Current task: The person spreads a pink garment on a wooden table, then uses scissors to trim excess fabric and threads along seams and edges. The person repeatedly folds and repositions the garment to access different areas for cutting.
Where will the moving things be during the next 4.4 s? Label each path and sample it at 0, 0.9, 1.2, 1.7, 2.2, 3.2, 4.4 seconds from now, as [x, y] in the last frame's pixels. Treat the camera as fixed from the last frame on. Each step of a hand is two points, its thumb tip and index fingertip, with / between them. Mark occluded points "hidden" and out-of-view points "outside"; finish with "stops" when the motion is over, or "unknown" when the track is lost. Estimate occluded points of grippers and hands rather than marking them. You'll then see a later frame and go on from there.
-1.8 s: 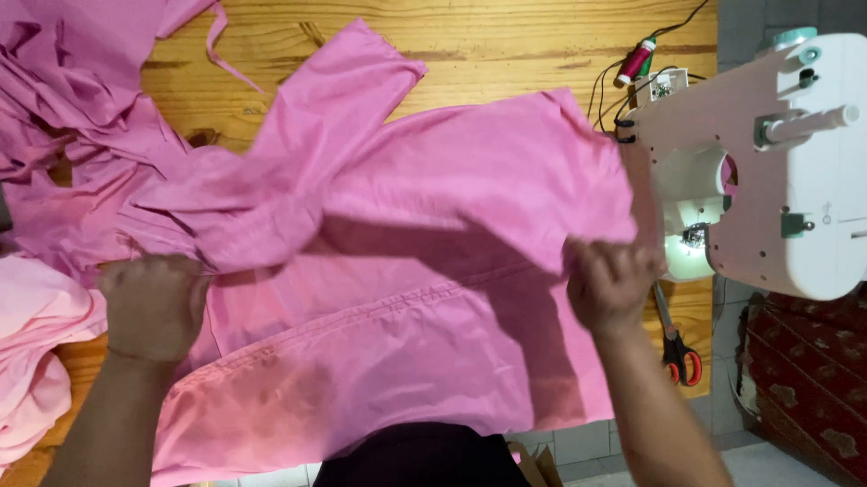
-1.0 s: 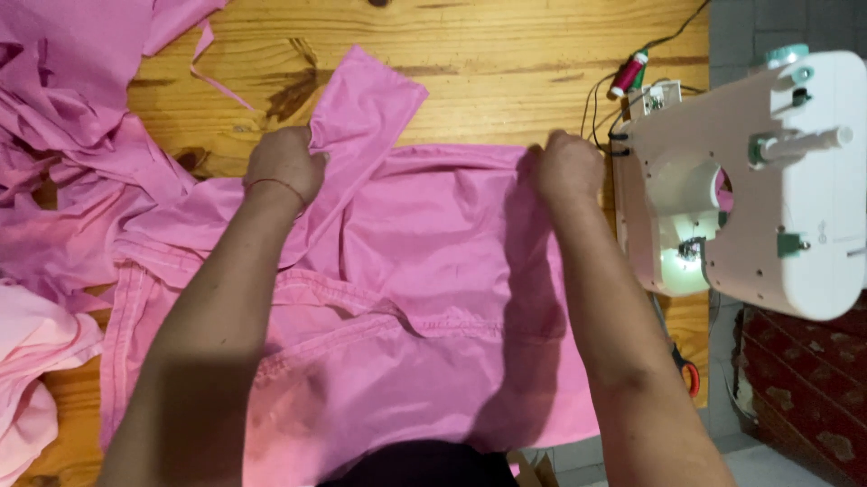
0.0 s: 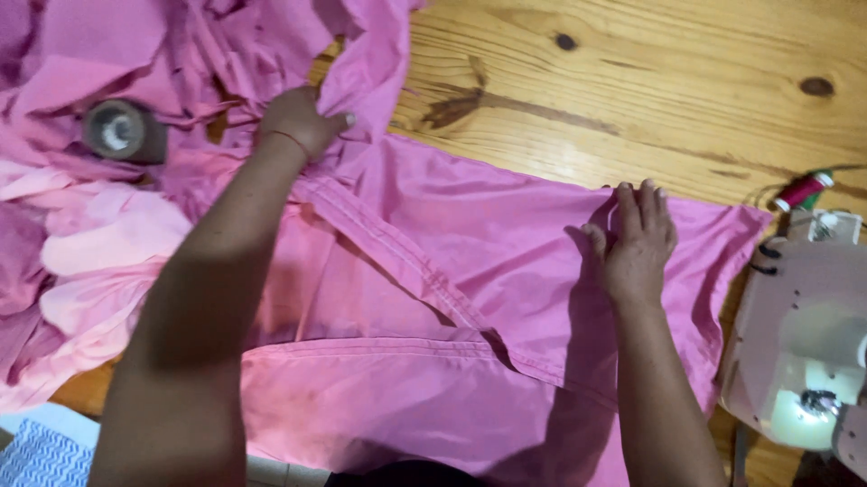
pink satin garment: [440, 304] [445, 296] [433, 301] [427, 303] [412, 296] [421, 290] [450, 314]
left hand: [355, 117]/[316, 92] [227, 124]/[217, 84] [274, 211]/[280, 184] [236, 232]/[250, 219] [205, 121]/[211, 118] [274, 154]/[261, 133] [579, 326]/[592, 310]
right hand: [579, 226]/[624, 187] [536, 226]/[582, 183] [533, 228]/[576, 184] [535, 227]/[577, 186] [540, 224]/[580, 183] [535, 226]/[584, 181] [643, 338]/[660, 314]

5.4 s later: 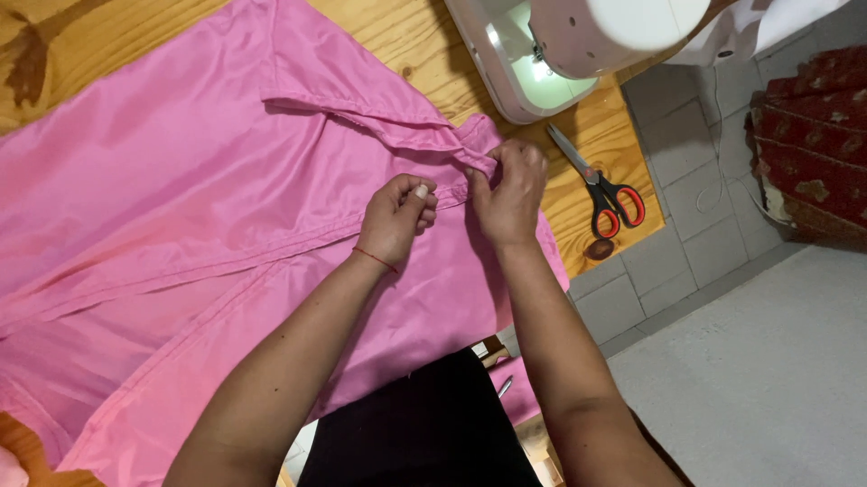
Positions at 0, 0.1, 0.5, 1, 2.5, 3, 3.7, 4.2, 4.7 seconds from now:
pink satin garment: [230, 250] [237, 254] [255, 255] [251, 264] [212, 287] [207, 292] [224, 275] [232, 276] [235, 270]
red and black scissors: [600, 187] [600, 187] [600, 187] [607, 175] [451, 262] [445, 258] [466, 260] [482, 278] [493, 272]
left hand: [422, 188]/[434, 186] [418, 186]/[434, 188] [414, 220]/[411, 216] [438, 234]/[436, 241] [377, 275]/[384, 270] [380, 283]/[388, 276] [381, 273]/[386, 269] [383, 278]/[355, 232] [413, 259]/[417, 261]
right hand: [469, 171]/[490, 161] [461, 185]/[473, 184] [558, 205]/[567, 196] [602, 193]/[611, 157] [431, 267]/[433, 262] [424, 261]/[427, 255] [447, 261]/[441, 256] [462, 282]/[463, 269] [469, 272]/[474, 267]

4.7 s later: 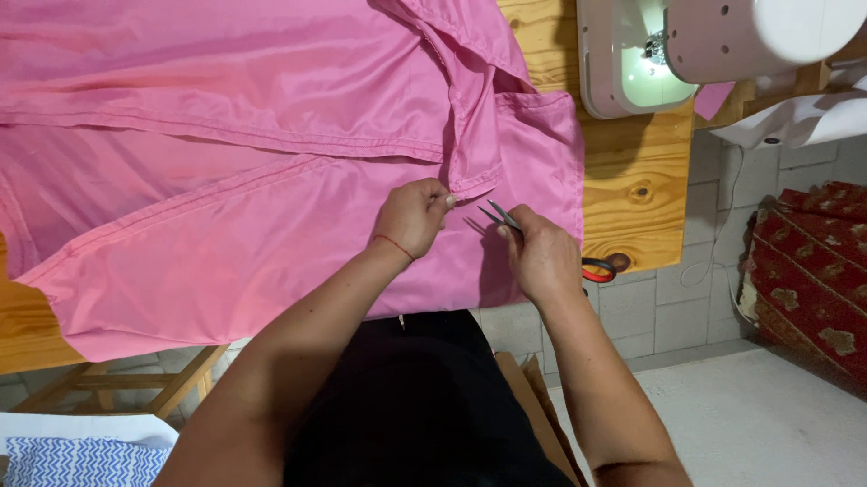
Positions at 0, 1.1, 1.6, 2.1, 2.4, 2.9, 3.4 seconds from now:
red and black scissors: [528, 237] [514, 225] [535, 236] [519, 220] [506, 218] [511, 220] [495, 217]
left hand: [453, 201]/[455, 206] [436, 207]/[440, 206] [471, 199]/[454, 183] [451, 192]/[448, 192] [444, 196]/[439, 195] [429, 199]/[425, 198] [426, 196]/[424, 199]
right hand: [503, 230]/[509, 228] [486, 220]/[496, 219] [511, 224]/[522, 224] [492, 215]/[500, 211] [480, 210]/[488, 209] [490, 207]/[486, 204] [467, 210]/[468, 206]

